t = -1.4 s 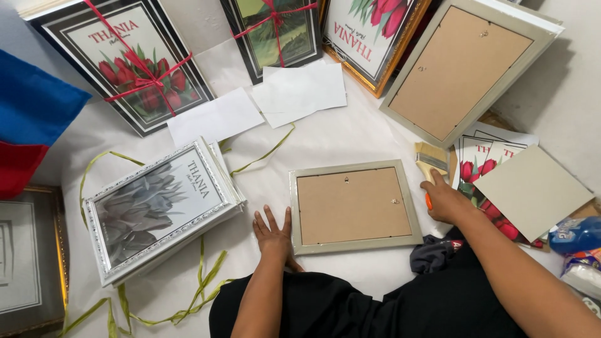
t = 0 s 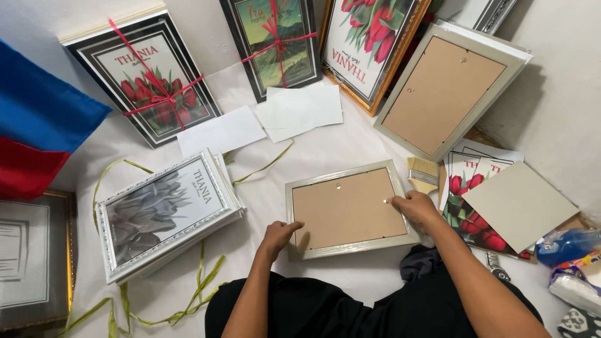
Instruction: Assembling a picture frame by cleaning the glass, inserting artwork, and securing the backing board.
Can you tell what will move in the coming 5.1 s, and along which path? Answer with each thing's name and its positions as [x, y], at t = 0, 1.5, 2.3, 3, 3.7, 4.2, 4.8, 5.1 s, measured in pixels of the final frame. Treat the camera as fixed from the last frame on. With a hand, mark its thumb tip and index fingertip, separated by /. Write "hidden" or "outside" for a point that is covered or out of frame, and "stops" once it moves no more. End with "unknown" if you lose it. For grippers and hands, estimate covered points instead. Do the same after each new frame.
silver picture frame with brown backing board: [349, 210] [339, 221] [344, 213] [335, 214] [321, 212] [319, 211] [326, 209] [317, 209]
dark cleaning cloth with red and white print: [420, 262] [420, 262] [420, 262] [376, 238] [353, 241] [341, 223] [350, 203] [335, 188]
left hand: [304, 226]/[289, 229] [312, 199]/[297, 188] [364, 207]/[331, 177] [353, 209]/[320, 179] [330, 211]/[305, 182] [330, 212]/[311, 183] [346, 201]/[322, 179] [331, 207]/[315, 177]
right hand: [394, 204]/[400, 204] [366, 255]/[362, 262] [376, 291]/[373, 249] [379, 233]/[368, 232] [354, 244]/[350, 211] [348, 229]/[332, 220] [358, 210]/[350, 197] [340, 199]/[335, 190]

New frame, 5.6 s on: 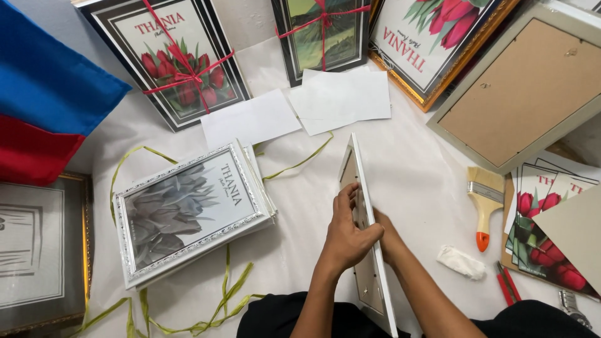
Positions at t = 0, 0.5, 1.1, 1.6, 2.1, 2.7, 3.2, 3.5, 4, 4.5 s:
dark cleaning cloth with red and white print: [364, 174] [342, 151] [384, 323] [394, 282] [353, 151] [387, 273] [381, 271] [375, 238] [366, 191] [358, 150]
left hand: [377, 231]/[359, 184] [371, 228]/[355, 183] [384, 228]/[358, 184] [382, 219]/[355, 186] [378, 213]/[354, 188] [373, 212]/[354, 186] [369, 213]/[350, 186] [373, 213]/[351, 188] stops
right hand: [361, 199]/[357, 191] [357, 177]/[351, 170] [394, 309]/[385, 301] [396, 274]/[378, 260] [358, 169]/[353, 163] [380, 281]/[365, 273] [381, 265]/[363, 261] [384, 243]/[369, 241] [383, 210]/[363, 208] [366, 150]/[357, 153]

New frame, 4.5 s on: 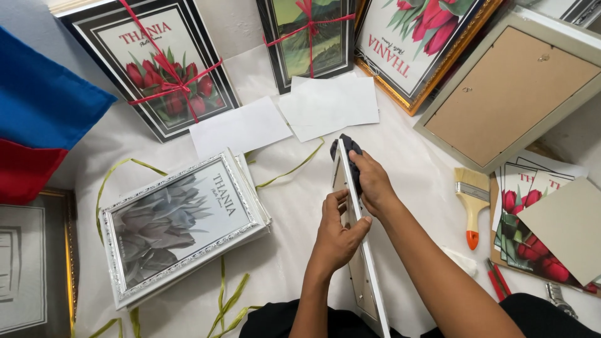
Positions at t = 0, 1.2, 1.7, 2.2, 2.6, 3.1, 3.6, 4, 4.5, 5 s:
dark cleaning cloth with red and white print: [348, 155] [397, 305] [390, 283] [380, 252] [361, 202] [342, 155] [363, 213] [412, 335] [473, 279] [493, 280]
right hand: [356, 154]/[347, 158] [402, 294]/[378, 278] [400, 264]/[373, 259] [378, 249]/[364, 243] [370, 246]/[362, 239] [348, 172]/[340, 165] [363, 272]/[352, 277] [401, 306]/[390, 316] [429, 274]/[430, 237] [354, 335]/[366, 277]

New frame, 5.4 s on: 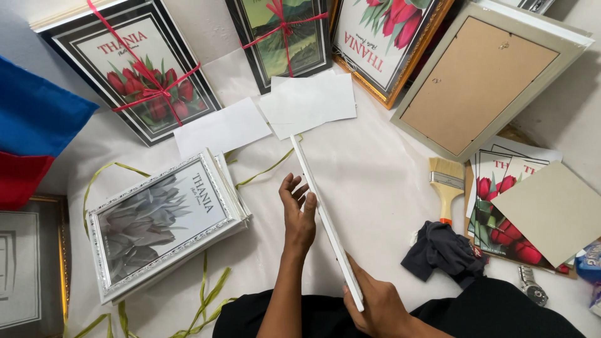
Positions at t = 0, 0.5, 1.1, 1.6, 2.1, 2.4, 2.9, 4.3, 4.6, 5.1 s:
silver picture frame with brown backing board: [327, 223] [350, 197] [372, 211] [342, 224] [339, 230] [342, 223] [340, 216] [354, 222] stops
dark cleaning cloth with red and white print: [442, 253] [442, 253] [442, 253] [442, 253] [442, 253] [442, 253] [442, 253] [462, 277] [455, 262] [395, 255]
left hand: [312, 195]/[292, 175] [306, 190]/[290, 177] [296, 184]/[262, 180] [279, 197]/[268, 204] [288, 205]/[270, 208] [298, 210]/[274, 214] [301, 212]/[273, 218] [339, 265]/[300, 217] [361, 262]/[318, 222] [354, 228]/[355, 235]
right hand: [350, 291]/[349, 251] [384, 243]/[380, 227] [441, 223]/[437, 206] [404, 220]/[404, 196] [383, 234]/[396, 223] [388, 231]/[402, 213] [398, 231]/[404, 206] [451, 252]/[451, 247] [451, 232]/[444, 230] [400, 231]/[397, 244]

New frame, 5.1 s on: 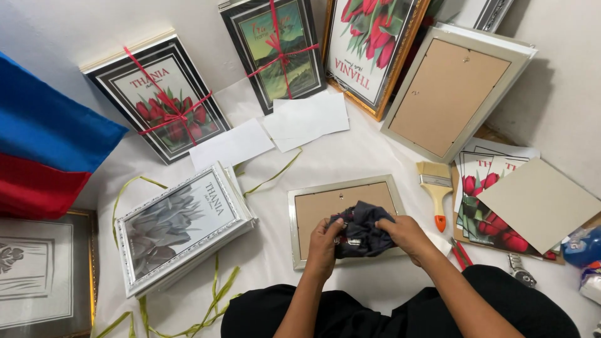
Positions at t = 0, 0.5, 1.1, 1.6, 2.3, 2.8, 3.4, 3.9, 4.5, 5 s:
dark cleaning cloth with red and white print: [362, 230] [337, 205] [353, 216] [346, 223] [339, 232] [382, 213] [323, 213] [360, 202] [348, 201] [314, 211]
left hand: [339, 221]/[341, 227] [341, 213]/[334, 210] [354, 236]/[350, 219] [341, 248]/[340, 222] [328, 241]/[321, 239] [374, 229]/[361, 219] [311, 226]/[306, 217] [355, 222]/[343, 207] [337, 222]/[330, 208] [300, 229]/[300, 215]
right hand: [382, 224]/[381, 236] [353, 229]/[352, 223] [365, 221]/[369, 216] [387, 248]/[391, 254] [385, 244]/[386, 242] [383, 245]/[385, 246] [387, 245]/[387, 248] [386, 245]/[385, 250] [383, 251]/[384, 246] [378, 251]/[379, 247]

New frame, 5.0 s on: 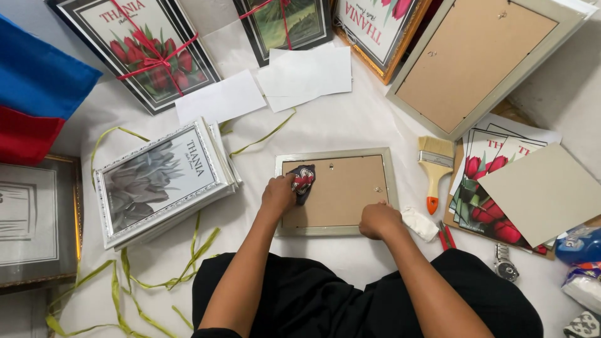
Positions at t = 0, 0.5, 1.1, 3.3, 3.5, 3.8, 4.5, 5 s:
dark cleaning cloth with red and white print: [300, 181] [289, 175] [302, 216] [370, 200] [378, 170] [383, 169] [373, 184] [301, 191]
left hand: [291, 193]/[293, 179] [277, 188]/[283, 175] [285, 227]/[295, 212] [360, 204]/[368, 195] [368, 180]/[373, 168] [375, 174]/[376, 166] [360, 190]/[361, 184] [302, 201]/[299, 203]

